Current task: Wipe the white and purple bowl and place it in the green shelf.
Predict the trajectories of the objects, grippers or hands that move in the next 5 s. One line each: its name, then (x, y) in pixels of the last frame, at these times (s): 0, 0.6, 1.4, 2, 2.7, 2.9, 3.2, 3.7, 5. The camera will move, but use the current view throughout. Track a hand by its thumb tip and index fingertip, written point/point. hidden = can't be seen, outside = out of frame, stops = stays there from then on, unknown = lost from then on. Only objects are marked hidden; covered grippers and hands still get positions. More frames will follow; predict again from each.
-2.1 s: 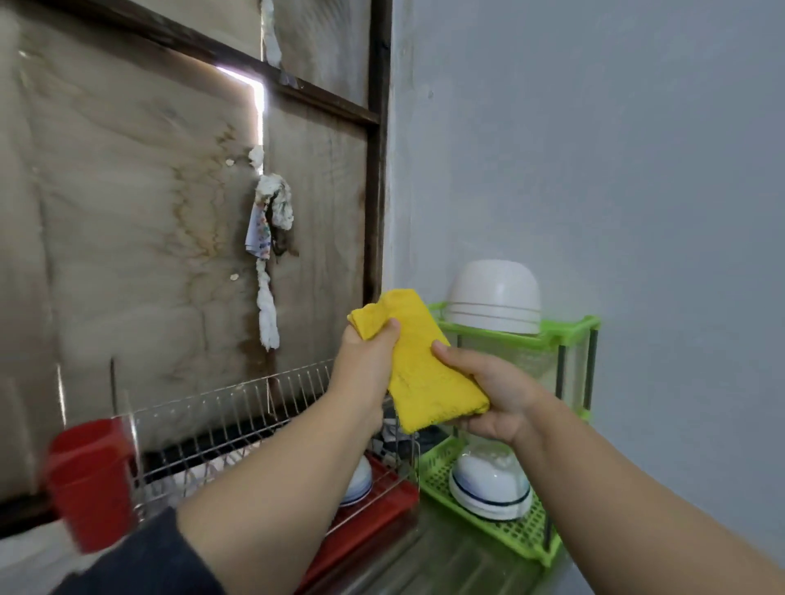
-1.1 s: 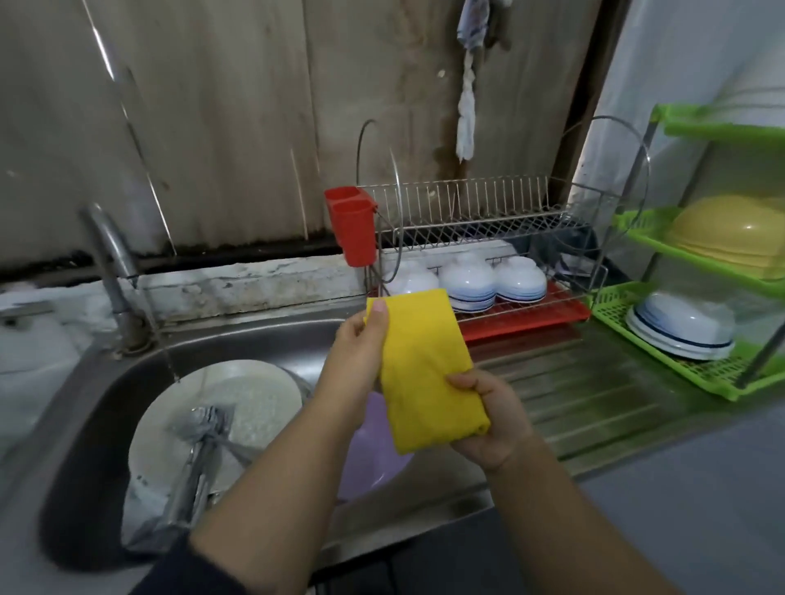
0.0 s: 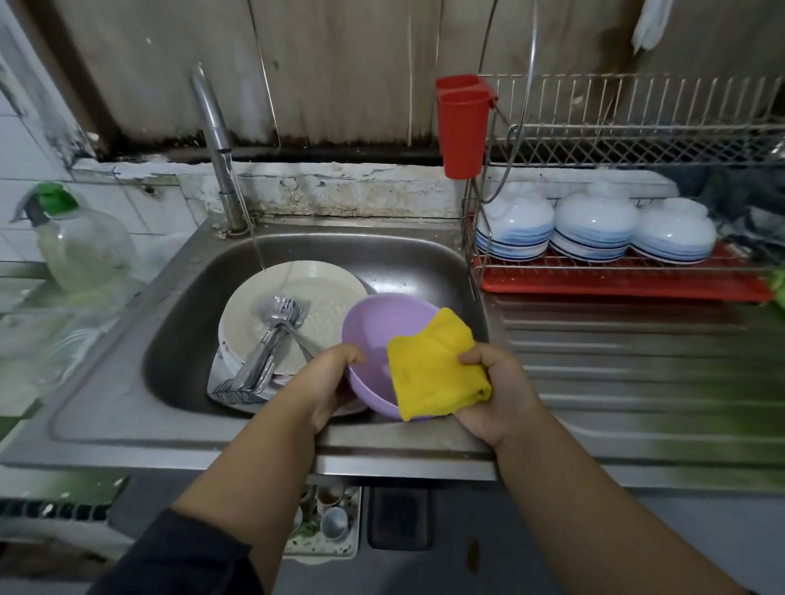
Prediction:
yellow cloth: (437, 366) (357, 345) (364, 378) (416, 365) (408, 271) (415, 252) (400, 282) (386, 220) (380, 214)
purple bowl: (392, 347) (394, 338) (380, 327) (377, 331) (339, 191) (321, 161) (344, 130) (313, 60) (316, 27)
left hand: (364, 362)/(379, 358) (339, 297)/(358, 311) (316, 302)/(356, 301) (321, 300)/(361, 302) (280, 161)/(333, 180) (284, 134)/(340, 153) (315, 140)/(344, 146) (304, 72)/(338, 107) (333, 87)/(325, 119)
right hand: (451, 357)/(427, 331) (348, 367)/(345, 371) (338, 366)/(320, 365) (446, 372)/(443, 357) (456, 313)/(389, 282) (510, 304)/(439, 271) (394, 306)/(372, 280) (432, 247)/(374, 230) (375, 234)/(343, 234)

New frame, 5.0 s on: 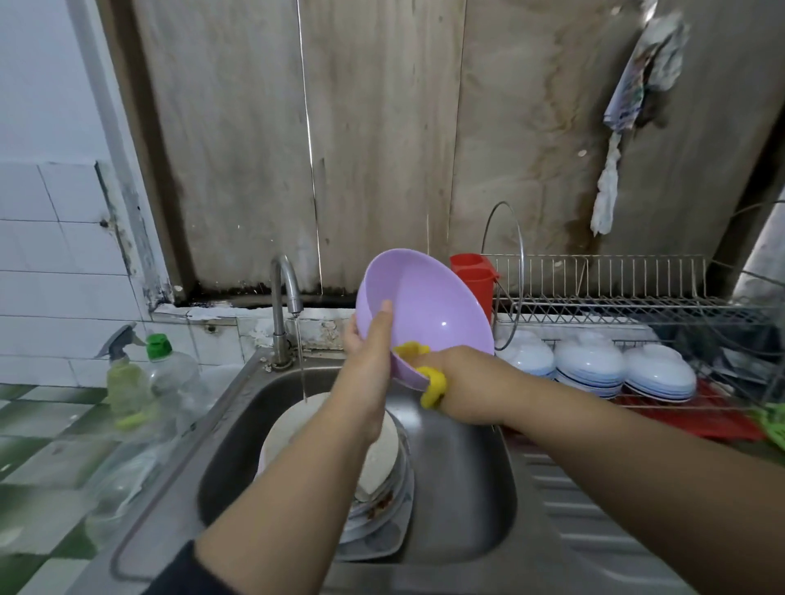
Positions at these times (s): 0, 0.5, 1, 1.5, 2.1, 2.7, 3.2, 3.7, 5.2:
yellow cloth: (424, 374) (470, 400) (458, 425) (422, 421) (352, 394) (434, 374) (402, 425) (379, 359) (455, 361)
purple bowl: (424, 317) (417, 387) (370, 403) (351, 431) (376, 478) (371, 418) (365, 379) (354, 366) (455, 407)
left hand: (399, 298)/(383, 305) (345, 391)/(356, 405) (294, 382)/(325, 377) (301, 386)/(316, 388) (322, 373)/(359, 379) (302, 359)/(335, 378) (332, 365)/(381, 375) (349, 353)/(402, 350) (452, 340)/(484, 346)
right hand: (421, 390)/(397, 389) (462, 345)/(442, 359) (454, 386)/(434, 385) (396, 402)/(404, 452) (325, 434)/(327, 363) (402, 317)/(384, 356) (425, 370)/(389, 376) (364, 381)/(358, 341) (478, 456)/(456, 335)

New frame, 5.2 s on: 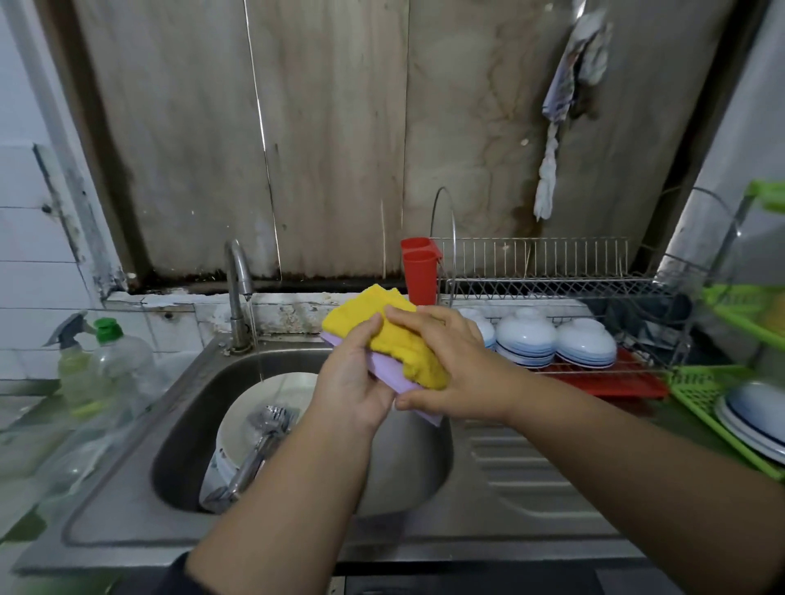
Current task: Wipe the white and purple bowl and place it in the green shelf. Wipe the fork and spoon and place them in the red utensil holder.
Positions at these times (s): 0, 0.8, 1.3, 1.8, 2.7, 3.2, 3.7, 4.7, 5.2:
yellow cloth: (383, 326) (450, 283) (552, 234) (783, 130) outside outside (633, 196) (373, 366) (343, 403)
purple bowl: (390, 371) (490, 281) (611, 185) outside outside outside outside hidden hidden
left hand: (383, 309)/(412, 313) (417, 273)/(438, 272) (519, 224)/(538, 228) (747, 146)/(779, 131) (780, 143)/(780, 154) (758, 129)/(733, 141) (598, 162)/(589, 167) (355, 344)/(350, 327) (271, 389)/(278, 391)
right hand: (395, 405)/(384, 303) (481, 351)/(489, 209) (625, 303)/(638, 153) outside outside outside (667, 178)/(655, 199) (388, 380)/(383, 352) (365, 407)/(351, 390)

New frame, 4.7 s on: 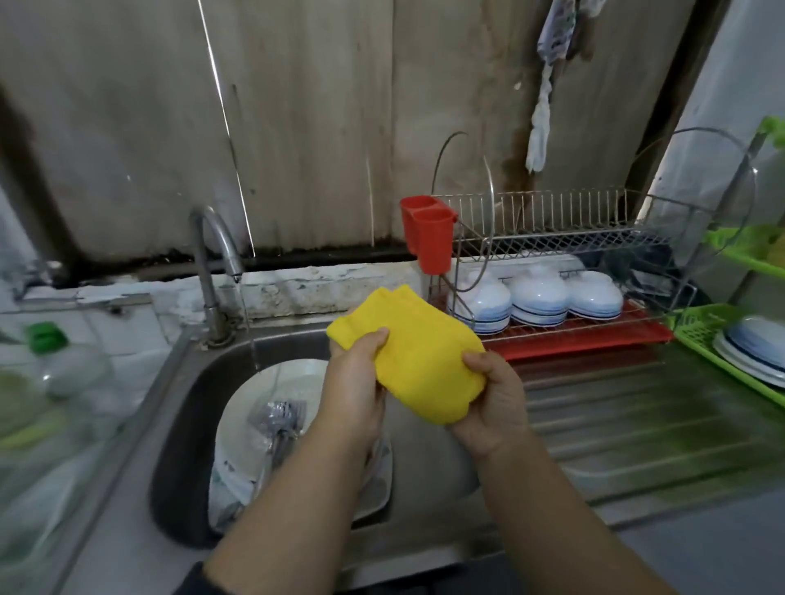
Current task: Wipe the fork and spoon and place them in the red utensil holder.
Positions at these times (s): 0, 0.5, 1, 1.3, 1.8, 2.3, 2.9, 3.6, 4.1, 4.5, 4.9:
yellow cloth: (415, 350) (370, 395) (364, 407) (360, 413) (366, 410) (370, 404) (371, 404) (374, 395) (369, 398) (376, 352) (365, 354)
metal fork: (280, 442) (280, 442) (280, 442) (280, 442) (282, 437) (278, 422) (278, 435) (343, 398) (354, 429) (368, 389) (382, 352)
left hand: (385, 327)/(369, 308) (276, 391)/(282, 393) (272, 458)/(265, 444) (312, 438)/(311, 436) (299, 460)/(296, 451) (279, 451)/(283, 431) (284, 452)/(293, 455) (339, 435)/(350, 411) (355, 448)/(369, 430) (351, 416)/(368, 395) (348, 401)/(356, 394)
right hand: (464, 365)/(419, 332) (401, 396)/(374, 380) (395, 406)/(371, 391) (393, 410)/(367, 393) (397, 409)/(372, 394) (401, 405)/(379, 388) (400, 402)/(380, 386) (386, 389)/(354, 378) (367, 385)/(354, 396) (377, 333)/(369, 350) (377, 337)/(362, 349)

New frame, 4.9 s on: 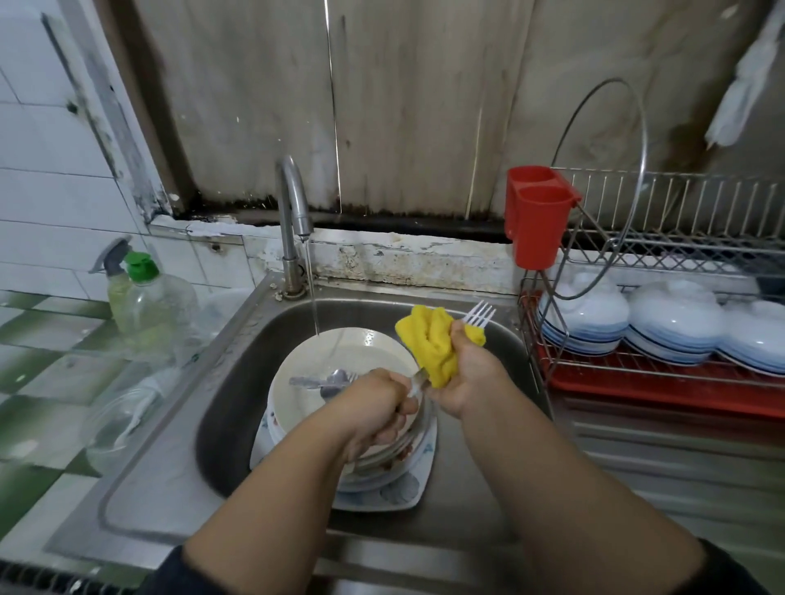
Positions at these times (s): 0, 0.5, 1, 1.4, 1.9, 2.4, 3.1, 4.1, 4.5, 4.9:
yellow cloth: (433, 341) (405, 349) (369, 367) (329, 367) (392, 295) (483, 177) (461, 202) (426, 386) (414, 403) (409, 400)
metal fork: (444, 353) (437, 326) (425, 342) (437, 325) (482, 249) (584, 123) (533, 172) (527, 176) stops
metal spoon: (334, 390) (334, 390) (334, 390) (334, 390) (334, 390) (334, 390) (334, 390) (334, 390) (334, 390) (311, 412)
left hand: (400, 390)/(407, 389) (420, 353)/(424, 358) (374, 370)/(375, 369) (331, 371)/(333, 371) (394, 295)/(393, 297) (493, 177)/(479, 181) (471, 200)/(461, 205) (325, 392)/(335, 400) (311, 425)/(297, 421) (305, 430)/(302, 439)
right hand: (451, 324)/(430, 334) (424, 315)/(402, 345) (426, 329)/(413, 344) (458, 310)/(439, 322) (502, 239)/(491, 243) (618, 116)/(586, 96) (534, 176)/(537, 158) (440, 368)/(424, 363) (431, 388)/(418, 385) (425, 393)/(407, 383)

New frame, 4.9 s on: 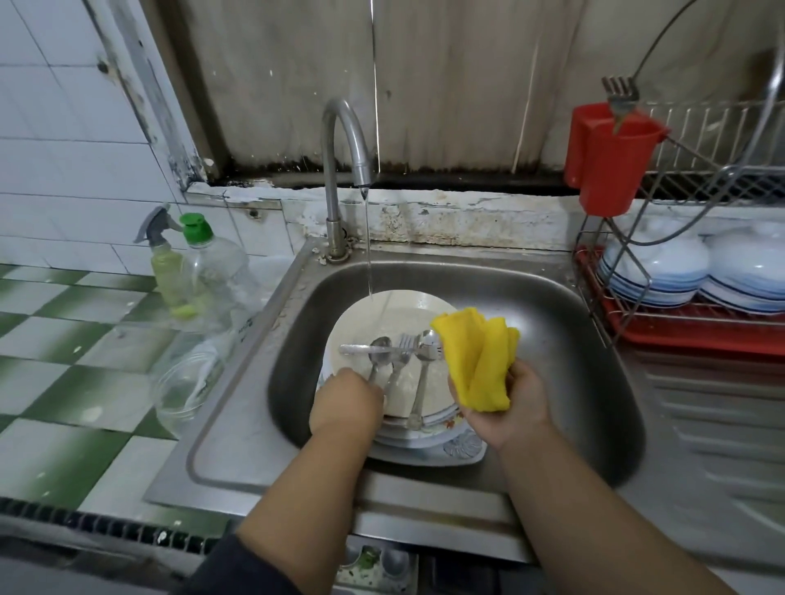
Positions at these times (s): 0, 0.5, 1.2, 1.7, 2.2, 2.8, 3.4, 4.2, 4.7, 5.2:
yellow cloth: (476, 356) (469, 354) (475, 350) (475, 306) (498, 316) (460, 304) (432, 304) (411, 310) (527, 190) (581, 141)
metal spoon: (373, 371) (363, 387) (395, 336) (422, 345) (456, 330) (487, 307) (474, 276) (527, 256) (750, 74) (737, 48)
left hand: (368, 389)/(363, 398) (351, 387)/(338, 393) (368, 353)/(377, 358) (397, 345)/(402, 346) (431, 318)/(432, 325) (436, 342)/(442, 355) (430, 304)/(435, 321) (407, 306)/(404, 313) (523, 188)/(525, 202) (579, 140)/(578, 151)
right hand: (491, 348)/(474, 339) (491, 342)/(471, 327) (491, 326)/(472, 323) (474, 298)/(462, 282) (483, 312)/(470, 300) (471, 285)/(449, 288) (462, 266)/(441, 289) (573, 241)/(551, 248) (766, 69)/(728, 59) (729, 51)/(700, 36)

